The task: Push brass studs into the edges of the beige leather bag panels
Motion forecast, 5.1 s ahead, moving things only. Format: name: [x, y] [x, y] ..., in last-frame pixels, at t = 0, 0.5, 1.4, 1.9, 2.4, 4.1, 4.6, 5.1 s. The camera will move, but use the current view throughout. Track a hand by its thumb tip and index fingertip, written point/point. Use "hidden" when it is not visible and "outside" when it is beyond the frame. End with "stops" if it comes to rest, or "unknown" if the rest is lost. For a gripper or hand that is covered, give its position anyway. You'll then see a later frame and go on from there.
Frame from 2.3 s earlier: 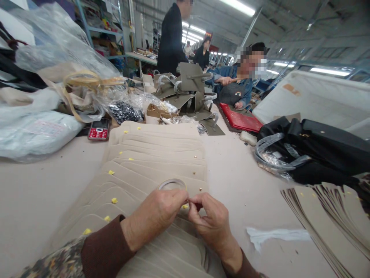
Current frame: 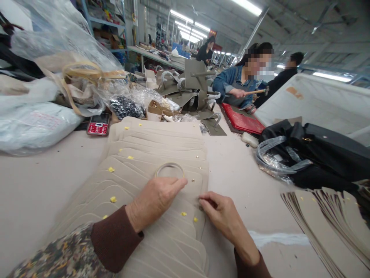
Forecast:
roll of yellow tape: [169, 175] [174, 182] [168, 180] [166, 182] [166, 183] hidden hidden hidden
left hand: [177, 187]/[184, 185] [184, 199]/[190, 192] [181, 193]/[181, 200] [175, 196]/[178, 199] [173, 196]/[178, 199] unknown
right hand: [201, 204]/[196, 206] [193, 197]/[187, 201] [196, 182]/[195, 184] [193, 179]/[192, 182] [194, 182]/[193, 184] unknown

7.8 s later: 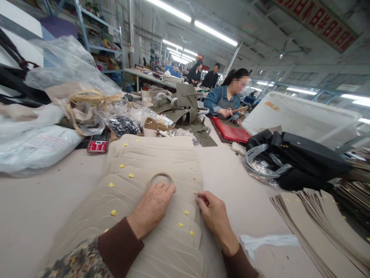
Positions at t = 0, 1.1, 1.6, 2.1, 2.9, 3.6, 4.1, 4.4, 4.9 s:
roll of yellow tape: [160, 185] [172, 197] [175, 198] [178, 198] [171, 197] [170, 197] [177, 194] [182, 193] [181, 190]
left hand: [166, 195]/[171, 199] [181, 209]/[190, 194] unknown
right hand: [199, 200]/[196, 196] [191, 210]/[186, 205] unknown

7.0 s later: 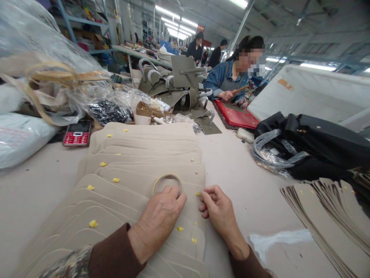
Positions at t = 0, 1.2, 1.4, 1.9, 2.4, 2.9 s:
roll of yellow tape: [167, 188] [178, 194] [177, 192] [170, 181] [169, 188] [169, 188]
left hand: [175, 202]/[179, 208] [190, 209]/[196, 191] [187, 206]/[189, 207] [183, 196]/[183, 202] [176, 202]/[181, 206] [178, 201]/[181, 206]
right hand: [201, 192]/[202, 193] [199, 205]/[190, 207] [199, 207]/[191, 210] [203, 190]/[201, 194] [199, 200]/[197, 206] [199, 199]/[197, 204]

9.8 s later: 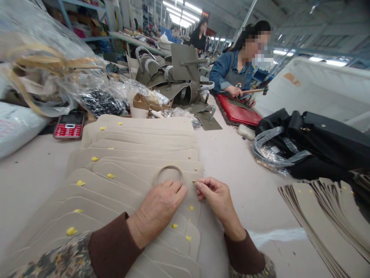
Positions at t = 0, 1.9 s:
roll of yellow tape: [169, 178] [164, 170]
left hand: [179, 197]/[181, 200] [170, 189]/[179, 191]
right hand: [196, 183]/[196, 185] [195, 174]/[199, 179]

